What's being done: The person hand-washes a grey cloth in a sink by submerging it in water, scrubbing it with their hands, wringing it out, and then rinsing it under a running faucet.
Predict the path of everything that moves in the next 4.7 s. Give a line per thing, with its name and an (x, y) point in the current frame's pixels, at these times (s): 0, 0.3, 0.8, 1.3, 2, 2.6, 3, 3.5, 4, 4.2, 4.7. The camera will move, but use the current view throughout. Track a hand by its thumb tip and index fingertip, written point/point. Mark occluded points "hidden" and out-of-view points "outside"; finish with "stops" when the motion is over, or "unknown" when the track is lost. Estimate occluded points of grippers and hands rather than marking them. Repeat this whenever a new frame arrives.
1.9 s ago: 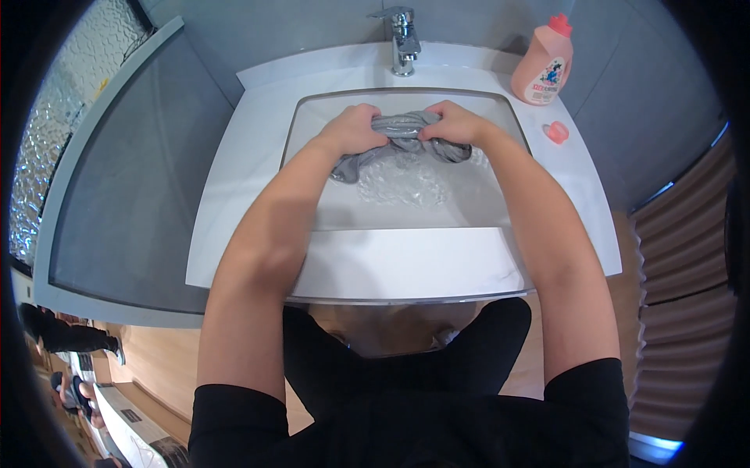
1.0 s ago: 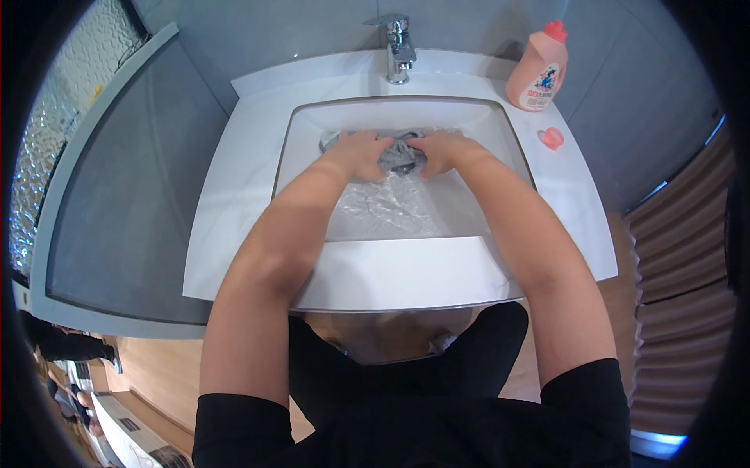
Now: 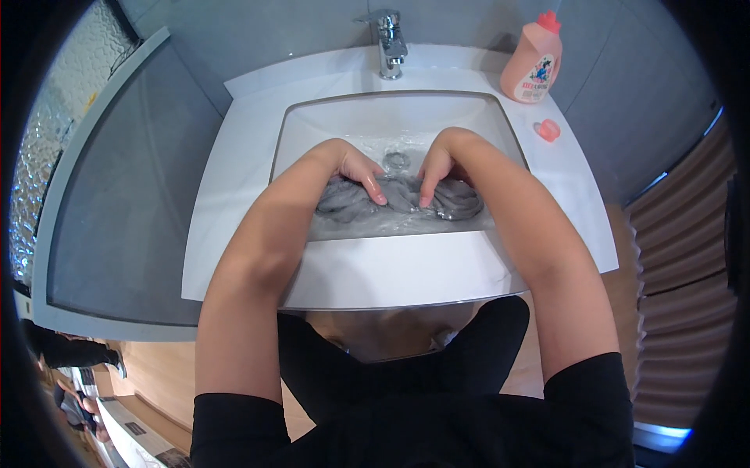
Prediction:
grey cloth: (400, 197) (400, 208) (399, 152) (395, 131) (399, 149) (397, 178) (404, 196) (398, 185) (396, 146) (394, 122) (394, 153)
left hand: (381, 205)/(387, 199) (387, 205)/(388, 202) (376, 163)/(390, 149) (365, 155)/(375, 118) (380, 171)/(385, 141) (380, 200)/(379, 173) (385, 214)/(372, 204) (378, 194)/(375, 197) (365, 164)/(371, 144) (357, 134)/(366, 117) (372, 177)/(379, 141)
right hand: (426, 207)/(429, 195) (418, 210)/(427, 211) (437, 157)/(420, 148) (430, 137)/(416, 121) (427, 162)/(420, 134) (426, 198)/(426, 175) (428, 210)/(446, 207) (421, 186)/(430, 193) (421, 147)/(430, 132) (422, 132)/(428, 116) (424, 167)/(409, 132)

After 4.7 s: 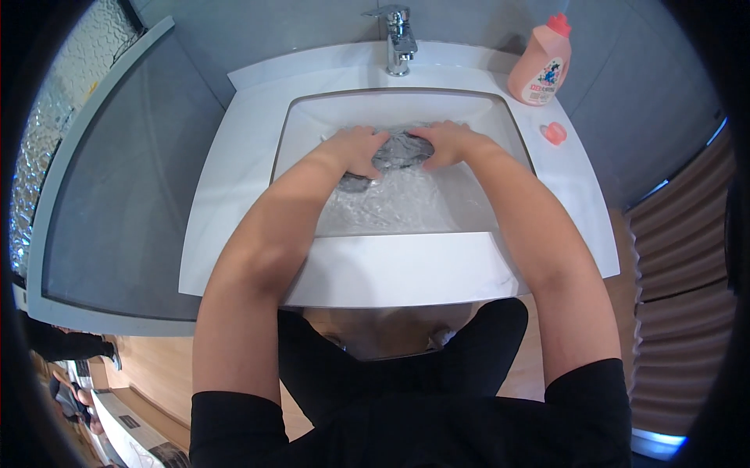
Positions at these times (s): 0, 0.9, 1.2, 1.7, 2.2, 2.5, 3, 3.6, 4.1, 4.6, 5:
grey cloth: (398, 151) (399, 175) (404, 189) (405, 177) (404, 130) (399, 121) (398, 145) (401, 148) (404, 167) (408, 205) (403, 159)
left hand: (375, 174)/(384, 138) (397, 175)/(376, 166) (383, 209)/(370, 200) (371, 188)/(376, 186) (371, 144)/(368, 131) (360, 121)/(366, 108) (378, 158)/(387, 128) (383, 171)/(392, 142) (383, 202)/(393, 178) (397, 217)/(396, 216) (391, 158)/(396, 157)
right hand: (428, 165)/(415, 130) (418, 186)/(436, 170) (425, 204)/(445, 196) (443, 187)/(445, 187) (440, 134)/(436, 131) (440, 129)/(432, 113) (423, 163)/(411, 129) (419, 175)/(408, 137) (419, 203)/(403, 179) (417, 215)/(421, 211) (421, 150)/(412, 159)

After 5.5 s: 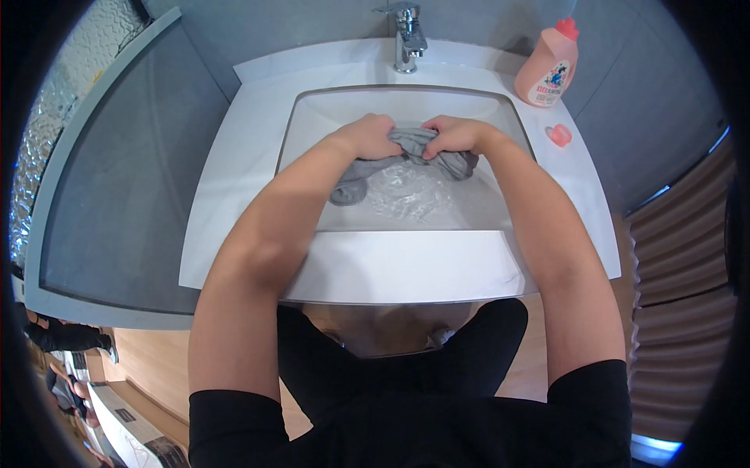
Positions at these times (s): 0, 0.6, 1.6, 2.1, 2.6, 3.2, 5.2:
grey cloth: (407, 147) (404, 100) (394, 122) (403, 141) (402, 153) (403, 128) (404, 129)
left hand: (397, 153)/(391, 140) (380, 109)/(386, 97) (348, 128)/(340, 116) (362, 169)/(365, 130) (373, 163)/(374, 145) (361, 113)/(348, 103) (349, 88)/(347, 101)
right hand: (424, 158)/(416, 147) (433, 108)/(424, 93) (442, 125)/(440, 113) (447, 160)/(439, 126) (450, 140)/(444, 128) (459, 101)/(461, 99) (464, 103)/(478, 108)

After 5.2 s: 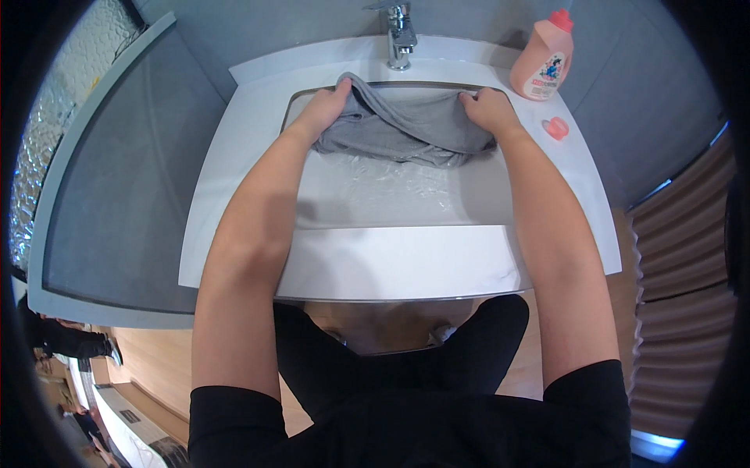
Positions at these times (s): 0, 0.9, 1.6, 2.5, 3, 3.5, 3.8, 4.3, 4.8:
grey cloth: (404, 126) (397, 142) (397, 161) (441, 137) (429, 141) (415, 137) (411, 148) (406, 160) (403, 153)
left hand: (349, 86)/(347, 99) (380, 113)/(375, 122) (389, 126)/(384, 112) (375, 167)/(380, 155) (350, 109)/(359, 115) (318, 94)/(336, 96) (331, 97)/(348, 105) (376, 104)/(398, 131) (381, 128)/(387, 123)
right hand: (463, 99)/(478, 104) (415, 95)/(426, 116) (401, 128)/(405, 132) (525, 51)/(517, 60) (524, 77)/(520, 86) (513, 90)/(503, 93) (479, 87)/(470, 91) (402, 127)/(405, 123) (413, 123)/(413, 123)

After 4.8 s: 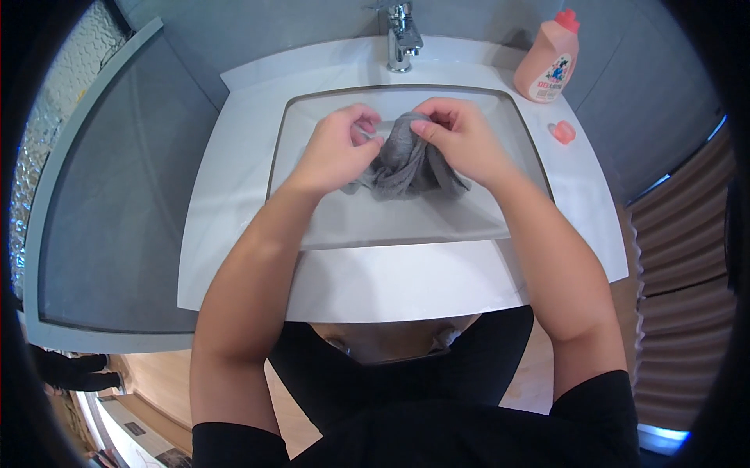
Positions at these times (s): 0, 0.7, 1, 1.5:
grey cloth: (405, 161) (426, 151) (434, 151) (426, 151)
left hand: (381, 135)/(387, 130) (396, 156)/(403, 141) (398, 174)/(406, 161) (376, 156)/(382, 152)
right hand: (416, 130)/(415, 129) (469, 89)/(464, 89) (462, 88)/(458, 88) (453, 92)/(449, 98)

